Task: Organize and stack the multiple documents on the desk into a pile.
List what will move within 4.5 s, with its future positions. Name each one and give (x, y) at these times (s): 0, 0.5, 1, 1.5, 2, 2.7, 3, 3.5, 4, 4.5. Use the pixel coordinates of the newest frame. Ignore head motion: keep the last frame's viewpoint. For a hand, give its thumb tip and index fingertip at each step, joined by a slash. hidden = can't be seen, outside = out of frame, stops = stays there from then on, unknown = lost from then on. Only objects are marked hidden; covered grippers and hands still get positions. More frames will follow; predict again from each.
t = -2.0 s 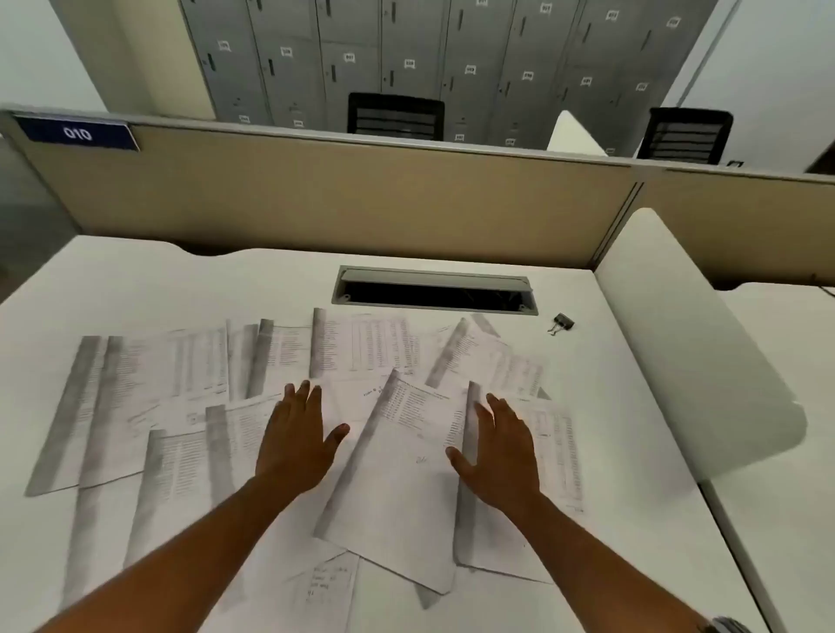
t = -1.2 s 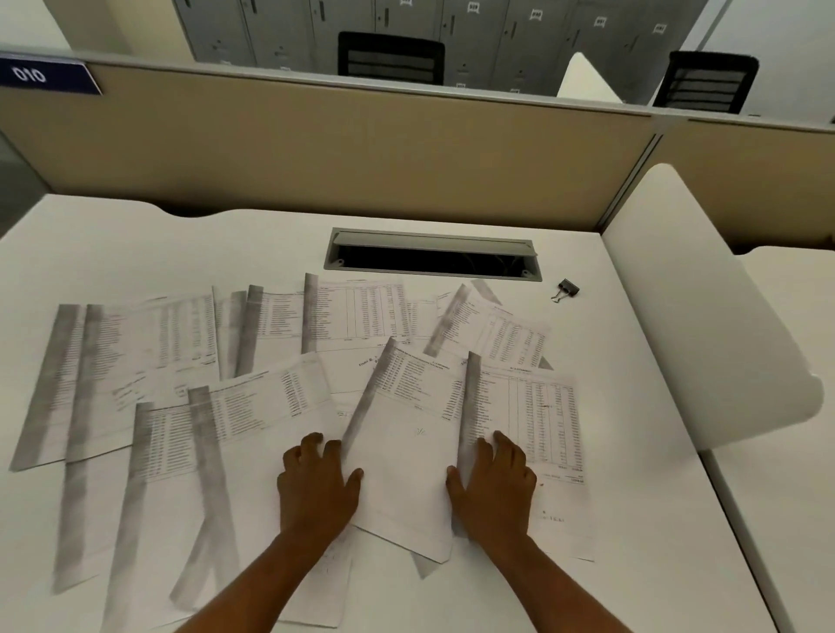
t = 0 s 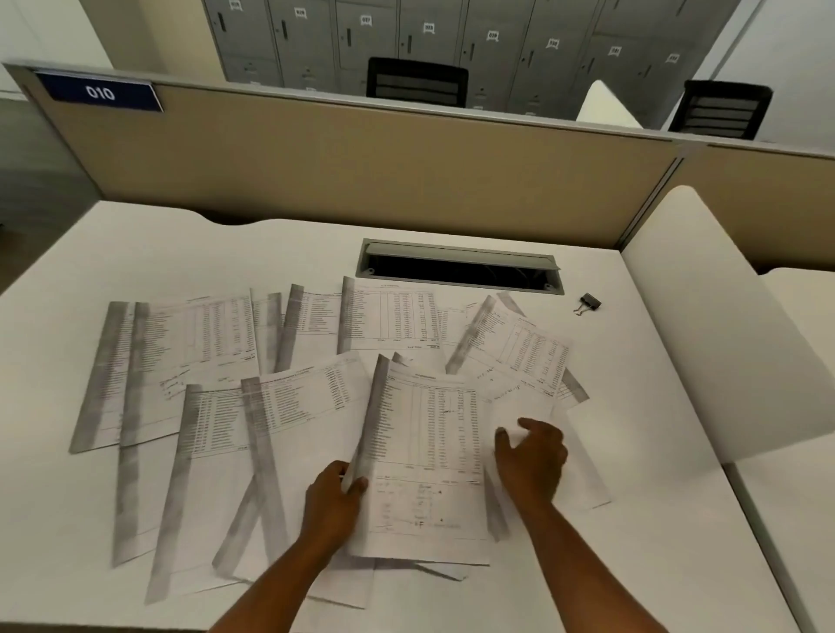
stack of printed papers: (424, 463) (406, 464) (391, 428) (410, 409) (396, 408) (411, 437) (417, 431) (410, 391) (420, 390) (427, 372)
printed sheet with grey margin: (506, 365) (510, 375) (530, 365) hidden hidden hidden hidden hidden hidden hidden
left hand: (364, 474)/(358, 475) (351, 482)/(344, 474) (335, 468)/(328, 450) (362, 453)/(353, 427) (360, 449)/(343, 406) (373, 441)/(370, 417) (376, 428)/(351, 392) (350, 369)/(344, 349) (364, 399)/(350, 375) (361, 403)/(344, 386)
right hand: (499, 432)/(521, 426) (495, 438)/(549, 435) (535, 443)/(548, 430) (470, 483)/(468, 472) (461, 407)/(444, 406) (456, 448)/(454, 416) (450, 424)/(461, 400) (435, 383)/(471, 347) (445, 400)/(458, 379) (434, 410)/(439, 386)

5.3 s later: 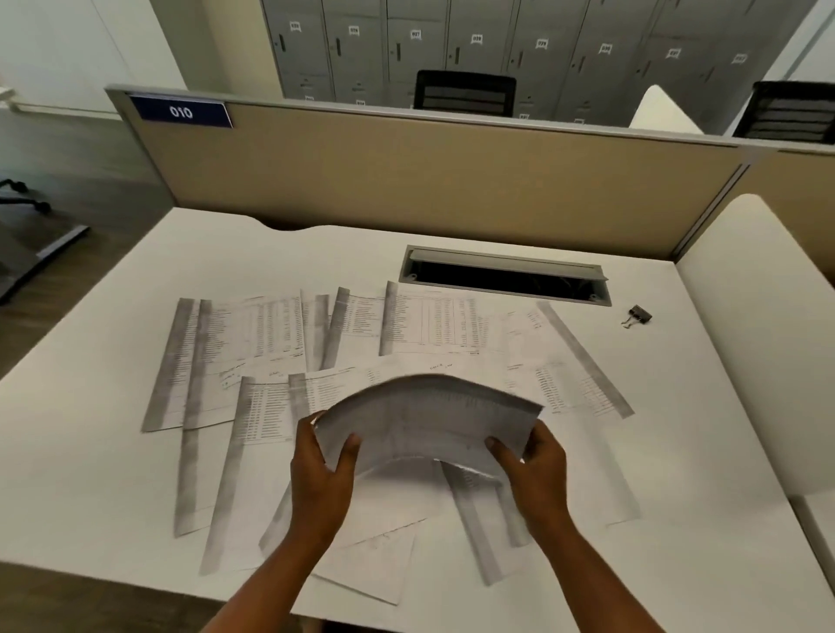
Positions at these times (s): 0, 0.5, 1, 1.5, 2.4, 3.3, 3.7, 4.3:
stack of printed papers: (428, 422) (429, 406) (488, 436) (478, 451) (465, 434) (405, 349) (395, 384) (425, 359)
printed list sheets with grey margins: (365, 483) (365, 483) (365, 483) (347, 439) (283, 375) hidden hidden hidden
left hand: (361, 433)/(327, 399) (371, 444)/(362, 420) (337, 449)/(286, 442) (334, 457)/(315, 438) (281, 403)/(275, 372) (341, 355)/(330, 335) (325, 355)/(321, 324) (336, 399)/(313, 382)
right hand: (489, 443)/(505, 419) (479, 437)/(486, 443) (518, 462)/(525, 441) (508, 470)/(516, 450) (485, 441)/(492, 422) (453, 386)/(465, 359) (441, 385)/(464, 354) (467, 389)/(481, 368)

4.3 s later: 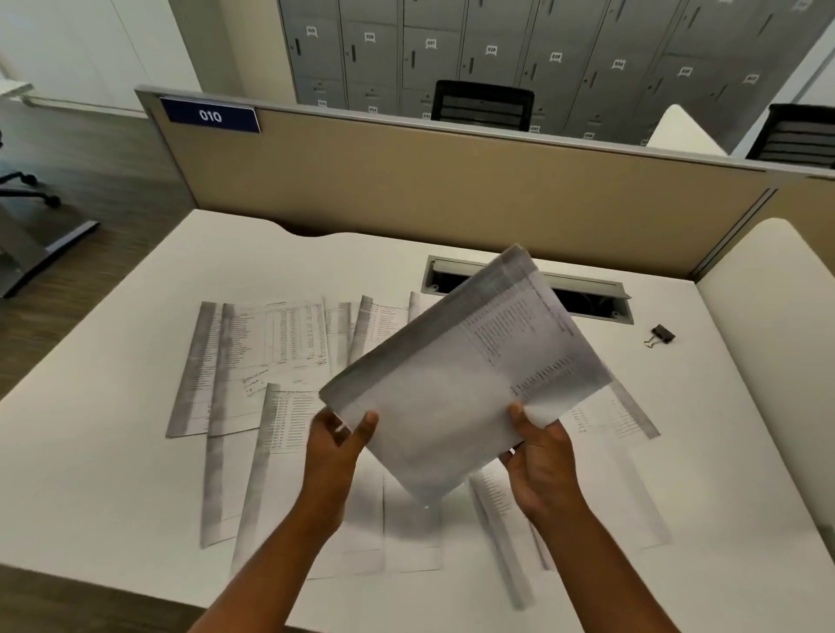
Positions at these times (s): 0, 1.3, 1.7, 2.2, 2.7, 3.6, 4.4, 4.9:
stack of printed papers: (463, 376) (400, 438) (333, 426) (320, 478) (321, 481) (327, 485) (373, 501) (361, 477)
table sheets with slanted handwriting: (424, 304) (424, 304) (424, 304) (424, 304) (451, 351) (472, 353) (439, 408) (425, 425)
left hand: (376, 414)/(348, 395) (374, 423)/(376, 374) (284, 413)/(284, 412) (280, 481)/(277, 486) (279, 484)/(276, 488) (279, 484)/(278, 478) (327, 437)/(340, 446) (339, 478)/(320, 453)
right hand: (505, 408)/(519, 386) (468, 416)/(459, 414) (491, 417)/(535, 411) (468, 403)/(530, 409) (454, 400)/(525, 401) (489, 411)/(503, 391) (466, 462)/(475, 436) (462, 458)/(474, 444)

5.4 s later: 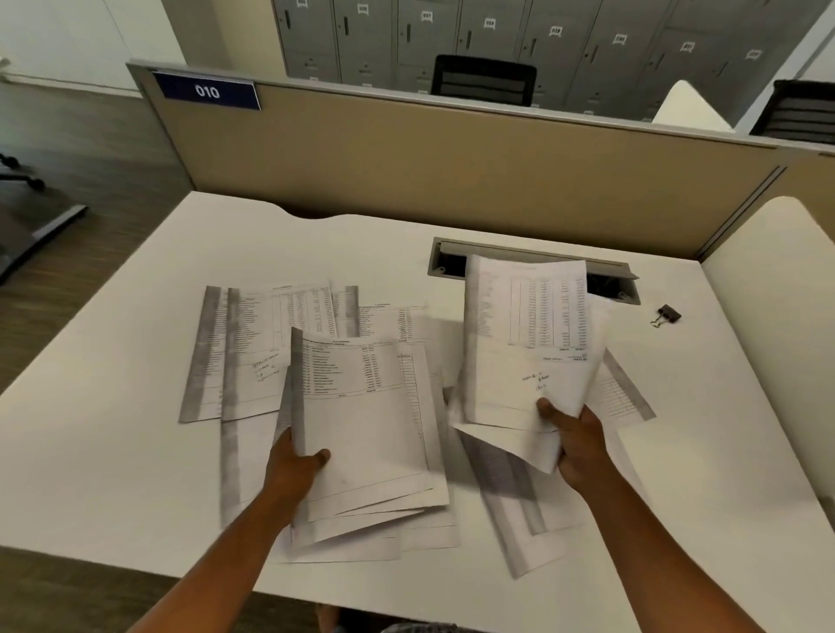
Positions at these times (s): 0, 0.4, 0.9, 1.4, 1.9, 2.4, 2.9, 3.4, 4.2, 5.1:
stack of printed papers: (365, 428) (364, 433) (386, 429) (427, 367) (409, 355) (418, 376) (425, 380) (417, 378) (466, 333) (424, 361)
table sheets with slanted handwriting: (528, 355) (446, 395) hidden hidden hidden hidden hidden hidden hidden hidden
left hand: (331, 451)/(307, 429) (348, 445)/(332, 422) (354, 448)/(336, 419) (382, 396)/(357, 354) (361, 390)/(346, 362) (385, 369)/(350, 334) (392, 374)/(360, 339) (397, 369)/(361, 340) (385, 379)/(345, 357) (360, 367)/(342, 344)
right hand: (536, 402)/(544, 388) (464, 426)/(475, 415) (439, 449)/(447, 429) (450, 376)/(466, 352) (467, 357)/(487, 326) (461, 356)/(479, 327) (465, 375)/(481, 345) (449, 369)/(464, 347) (494, 354)/(505, 333) (488, 376)/(500, 353)

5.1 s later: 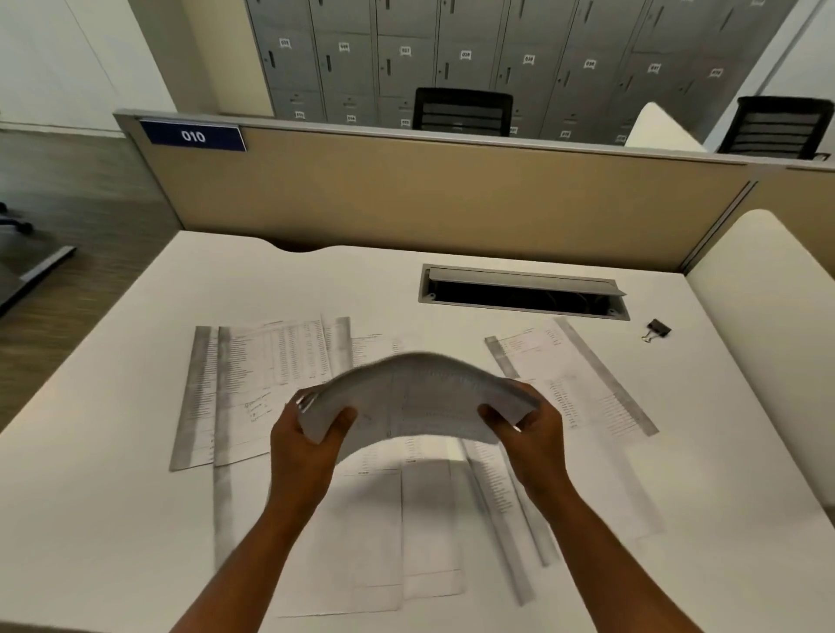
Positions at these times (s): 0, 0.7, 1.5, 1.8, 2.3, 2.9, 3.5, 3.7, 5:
stack of printed papers: (417, 398) (405, 421) (419, 415) (413, 424) (439, 415) (430, 433) (436, 434) (437, 436) (437, 428)
left hand: (352, 409)/(333, 386) (348, 438)/(338, 422) (349, 423)/(338, 406) (345, 435)/(335, 422) (312, 426)/(295, 418) (346, 460)/(324, 439) (367, 458)/(341, 441) (367, 454)/(346, 442) (330, 448)/(330, 437)
right hand: (483, 408)/(493, 385) (492, 415)/(473, 372) (484, 412)/(494, 395) (485, 435)/(485, 437) (503, 439)/(506, 426) (494, 433)/(501, 419) (506, 448)/(502, 429) (505, 450)/(502, 430) (496, 454)/(497, 444)

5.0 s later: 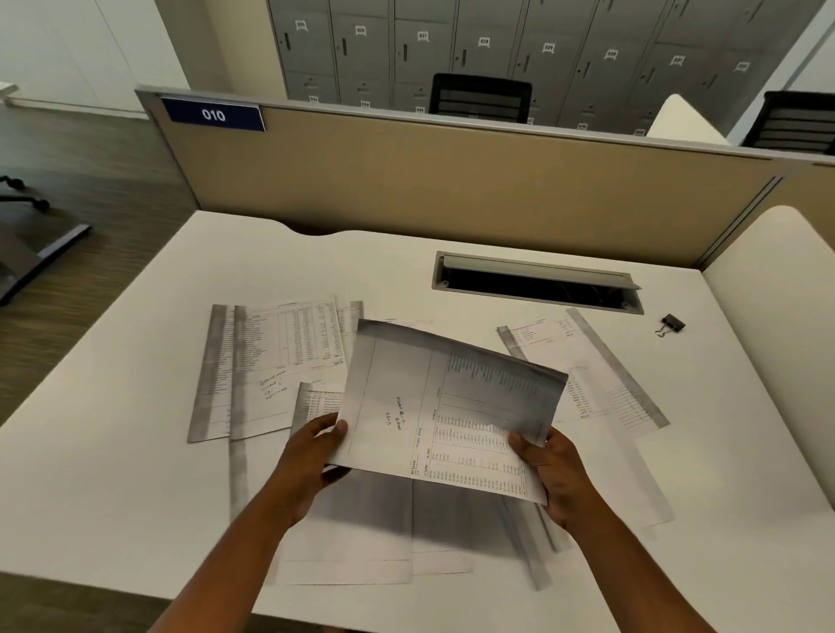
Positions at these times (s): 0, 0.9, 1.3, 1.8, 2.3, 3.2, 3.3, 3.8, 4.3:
stack of printed papers: (450, 410) (427, 370) (394, 405) (404, 421) (374, 390) (383, 385) (387, 360) (363, 378) (297, 444)
left hand: (345, 425)/(344, 415) (339, 397)/(336, 375) (328, 417)/(317, 390) (347, 440)/(319, 414) (340, 424)/(321, 403) (333, 382)/(333, 365) (327, 381)/(327, 368) (301, 394)/(304, 385) (243, 444)/(248, 428)
right hand: (507, 438)/(508, 428) (493, 393)/(497, 381) (472, 434)/(472, 417) (473, 455)/(476, 433) (431, 428)/(437, 433) (420, 387)/(423, 365) (426, 372)/(426, 359) (401, 399)/(411, 381) (369, 481)/(466, 445)

